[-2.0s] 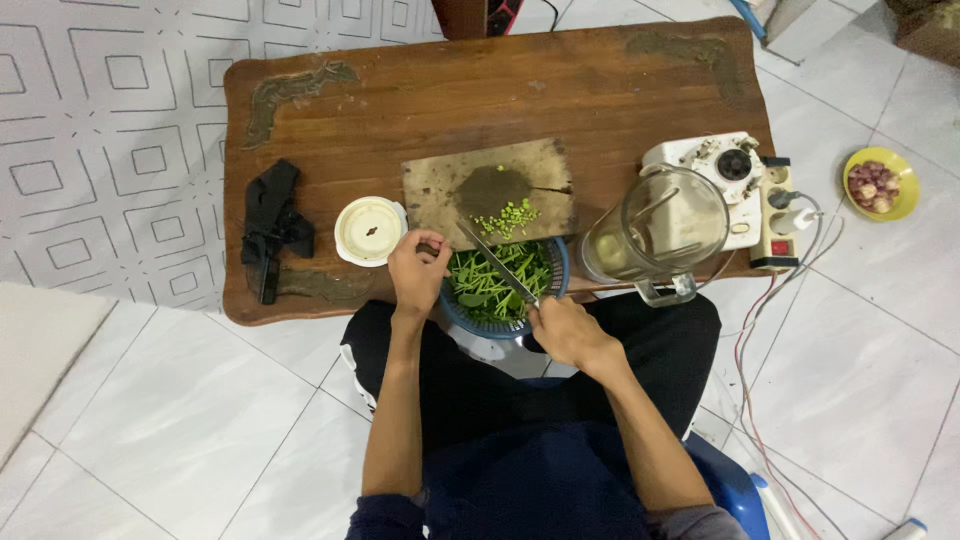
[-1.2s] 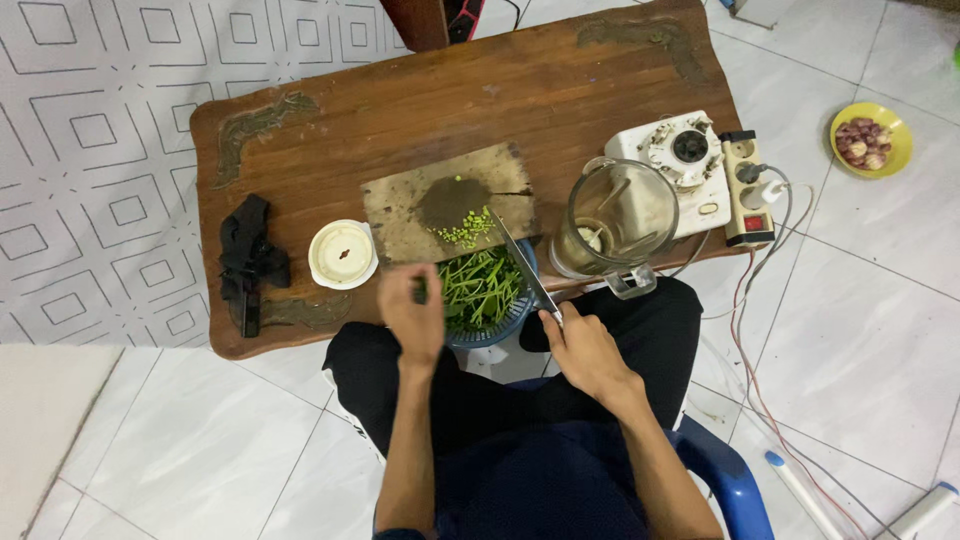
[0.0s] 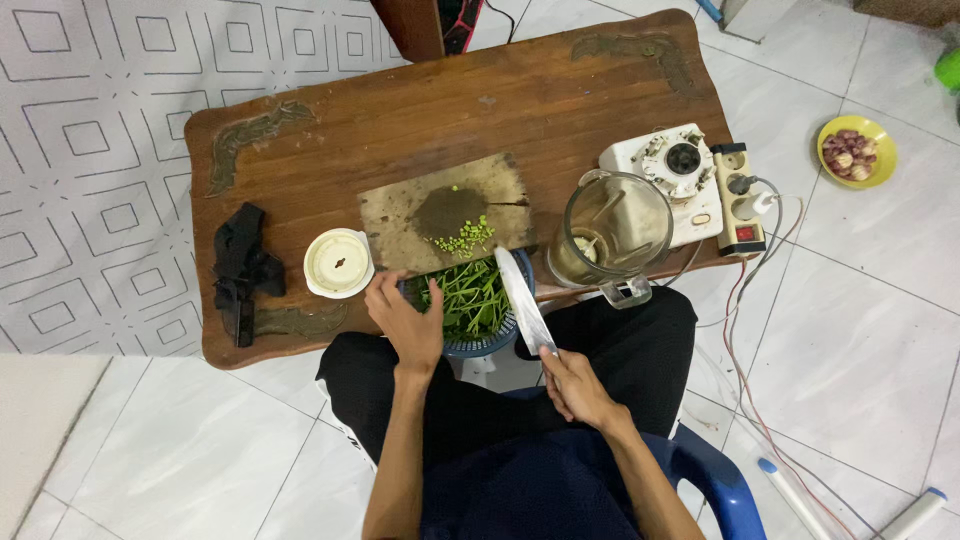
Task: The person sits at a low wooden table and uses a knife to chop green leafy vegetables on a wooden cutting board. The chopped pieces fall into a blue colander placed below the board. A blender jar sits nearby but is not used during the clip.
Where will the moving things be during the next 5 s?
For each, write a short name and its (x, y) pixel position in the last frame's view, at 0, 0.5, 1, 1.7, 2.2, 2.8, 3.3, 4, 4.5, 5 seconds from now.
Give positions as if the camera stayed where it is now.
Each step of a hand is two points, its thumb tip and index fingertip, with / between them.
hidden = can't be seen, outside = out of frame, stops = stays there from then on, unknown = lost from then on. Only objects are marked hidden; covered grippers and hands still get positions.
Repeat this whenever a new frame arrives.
kitchen knife: (526, 312) (522, 301) (539, 317) (551, 308) (534, 331) (531, 329) (505, 274) (524, 297) (580, 312) (654, 275)
wooden cutting board: (447, 214) (447, 214) (445, 221) (432, 209) (436, 202) (421, 194) (423, 199) (418, 194) (429, 151) (449, 142)
pile of chopped green pieces: (465, 235) (465, 235) (464, 242) (452, 225) (455, 217) (441, 204) (440, 210) (439, 211) (462, 184) (484, 174)
left hand: (434, 284)/(404, 271) (429, 275)/(437, 276) (425, 258)/(434, 247) (412, 245)/(416, 235) (413, 236)/(417, 225) (405, 225)/(406, 214) (410, 233)/(410, 222) (405, 231)/(403, 218) (401, 207)/(404, 197) (422, 195)/(417, 183)
right hand: (545, 346)/(552, 378) (536, 330)/(543, 365) (551, 358)/(555, 369) (564, 354)/(575, 369) (550, 357)/(566, 377) (550, 359)/(571, 381) (492, 317)/(511, 328) (519, 343)/(528, 355) (590, 370)/(594, 372) (661, 329)/(674, 344)

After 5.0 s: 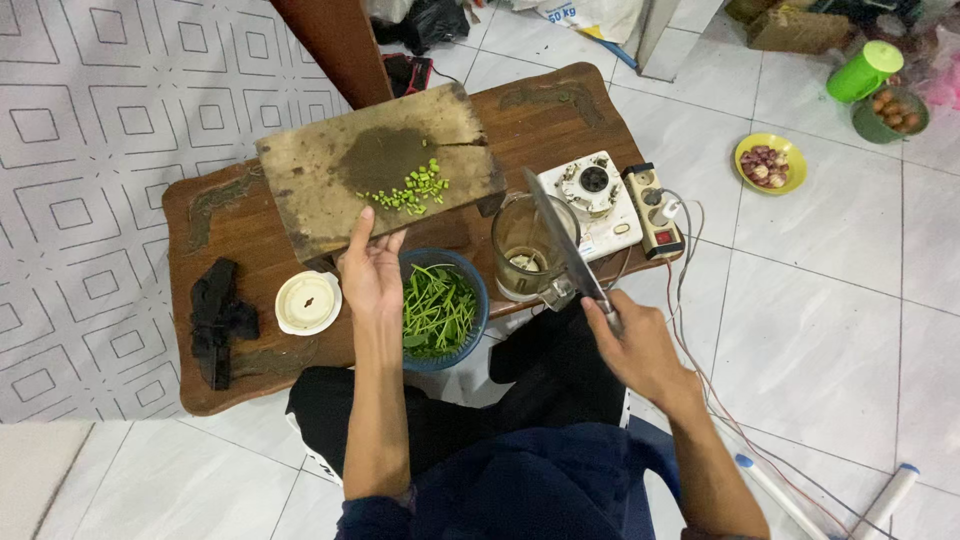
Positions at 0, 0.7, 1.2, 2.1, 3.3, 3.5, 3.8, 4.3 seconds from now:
kitchen knife: (574, 260) (541, 272) (442, 289) (583, 215) (587, 244) (597, 229) (587, 217) (573, 226)
wooden cutting board: (381, 168) (369, 198) (368, 199) (355, 212) (362, 193) (357, 212) (353, 233) (356, 253)
pile of chopped green pieces: (411, 189) (407, 214) (409, 215) (393, 229) (402, 214) (393, 230) (388, 248) (390, 268)
left hand: (367, 217)/(362, 209) (367, 243)/(358, 229) (369, 248)/(361, 235) (351, 262)/(347, 249) (359, 245)/(353, 234) (349, 263)/(347, 254) (347, 281)/(343, 273) (353, 304)/(349, 293)
right hand: (586, 304)/(602, 318) (560, 321)/(568, 305) (476, 347)/(478, 325) (556, 255)/(566, 265) (577, 290)/(587, 305) (575, 272)/(584, 281) (555, 260)/(567, 276) (571, 281)/(576, 287)

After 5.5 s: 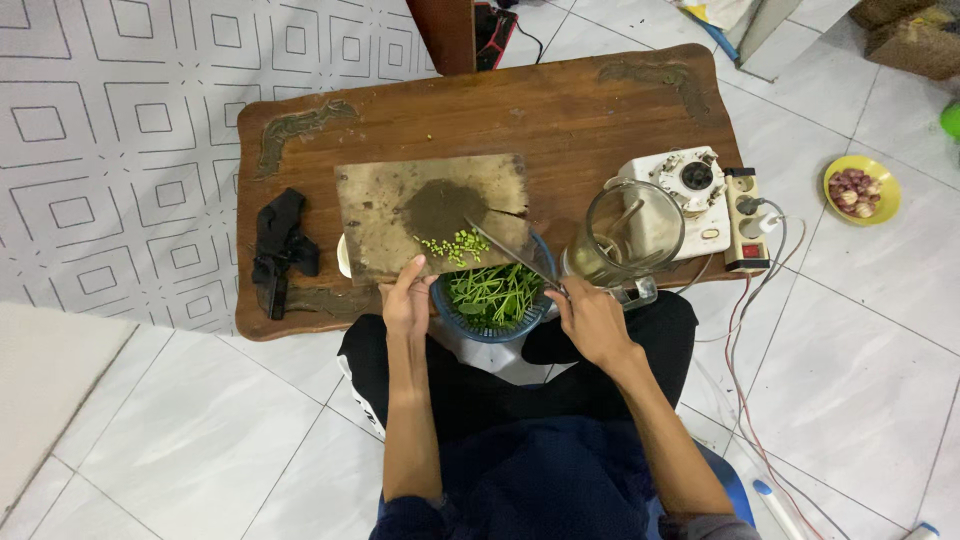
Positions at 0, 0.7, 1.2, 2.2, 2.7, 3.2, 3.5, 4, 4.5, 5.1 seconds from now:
kitchen knife: (523, 261) (528, 275) (501, 252) (504, 276) (505, 259) (513, 283) (503, 255) (508, 270) (528, 286) (547, 309)
wooden cutting board: (432, 216) (443, 208) (443, 205) (439, 208) (439, 212) (437, 213) (442, 210) (446, 202) (449, 197) (465, 160)
left hand: (419, 262)/(407, 240) (428, 255)/(409, 228) (428, 253)/(409, 227) (420, 258)/(406, 230) (416, 263)/(414, 243) (413, 265)/(403, 243) (409, 263)/(398, 237) (410, 255)/(390, 227) (410, 248)/(397, 229) (432, 194)/(441, 196)
right hand: (548, 293)/(562, 287) (562, 304)/(571, 295) (539, 278)/(547, 272) (540, 298)/(544, 290) (537, 286)/(543, 279) (552, 301)/(556, 296) (547, 280)/(550, 270) (555, 290)/(555, 277) (547, 325)/(554, 330) (556, 352)/(556, 357)

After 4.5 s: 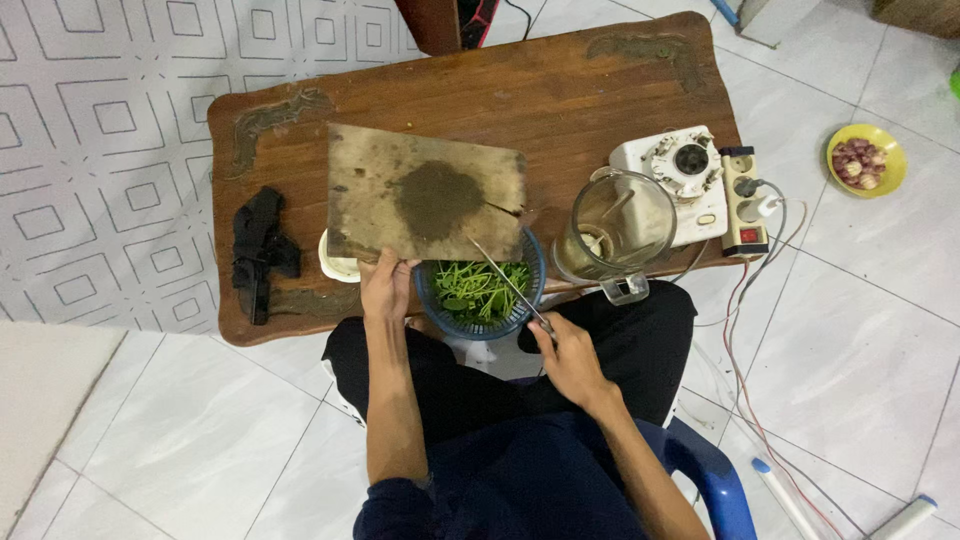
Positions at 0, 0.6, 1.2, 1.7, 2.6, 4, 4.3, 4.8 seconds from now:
kitchen knife: (511, 287) (534, 307) (538, 292) (539, 280) (535, 301) (540, 290) (522, 267) (511, 257)
wooden cutting board: (427, 195) (443, 155) (467, 185) (470, 202) stops
thin green vegetable stem: hidden hidden hidden hidden (498, 276) (476, 223) stops
left hand: (389, 249)/(376, 229) (410, 192)/(420, 193) (439, 222)/(450, 216) (454, 246)/(477, 249) (502, 273)/(493, 268) (470, 235)/(482, 221) (470, 242)/(474, 231) (467, 240)/(468, 232)
right hand: (531, 327)/(540, 330) (543, 352)/(544, 356) (535, 336)/(529, 337) (534, 322)/(537, 316) (535, 345)/(534, 340) (543, 334)/(547, 336) (529, 308)/(538, 315) (527, 298)/(544, 304)

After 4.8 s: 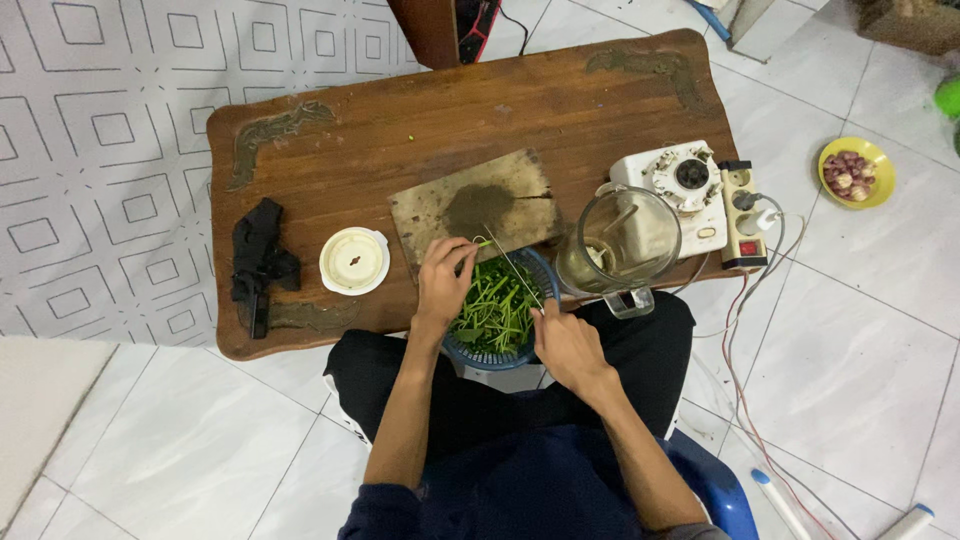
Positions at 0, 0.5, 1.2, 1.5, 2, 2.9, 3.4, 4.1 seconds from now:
right hand: (533, 313)/(550, 318) (521, 299)/(538, 303) (531, 327)/(542, 320) (532, 327)/(539, 326) (528, 338)/(539, 324) (527, 322)/(542, 329) (540, 342)/(550, 333) (518, 311)/(534, 311)

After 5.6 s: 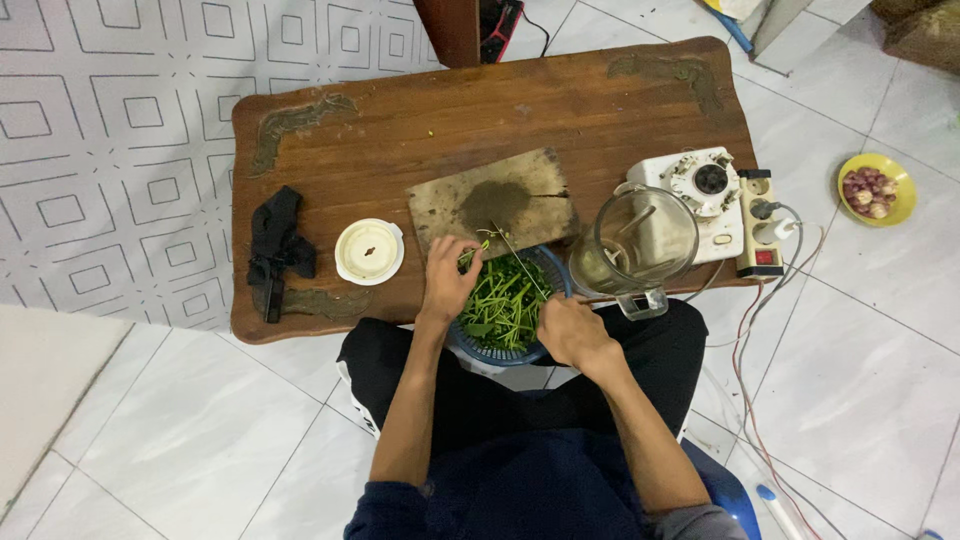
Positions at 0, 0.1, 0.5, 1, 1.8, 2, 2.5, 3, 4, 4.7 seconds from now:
kitchen knife: (526, 268) (529, 274) (534, 273) (537, 275) (535, 277) (534, 273) (520, 262) (522, 265) (534, 276) (539, 287)
right hand: (546, 320)/(554, 325) (550, 326)/(555, 329) (552, 312)/(565, 317) (562, 334)/(572, 330) (554, 314)/(571, 318) (553, 310)/(570, 319) (540, 316)/(548, 316) (543, 315)/(554, 321) (555, 322)/(568, 329) (554, 325)/(573, 331)

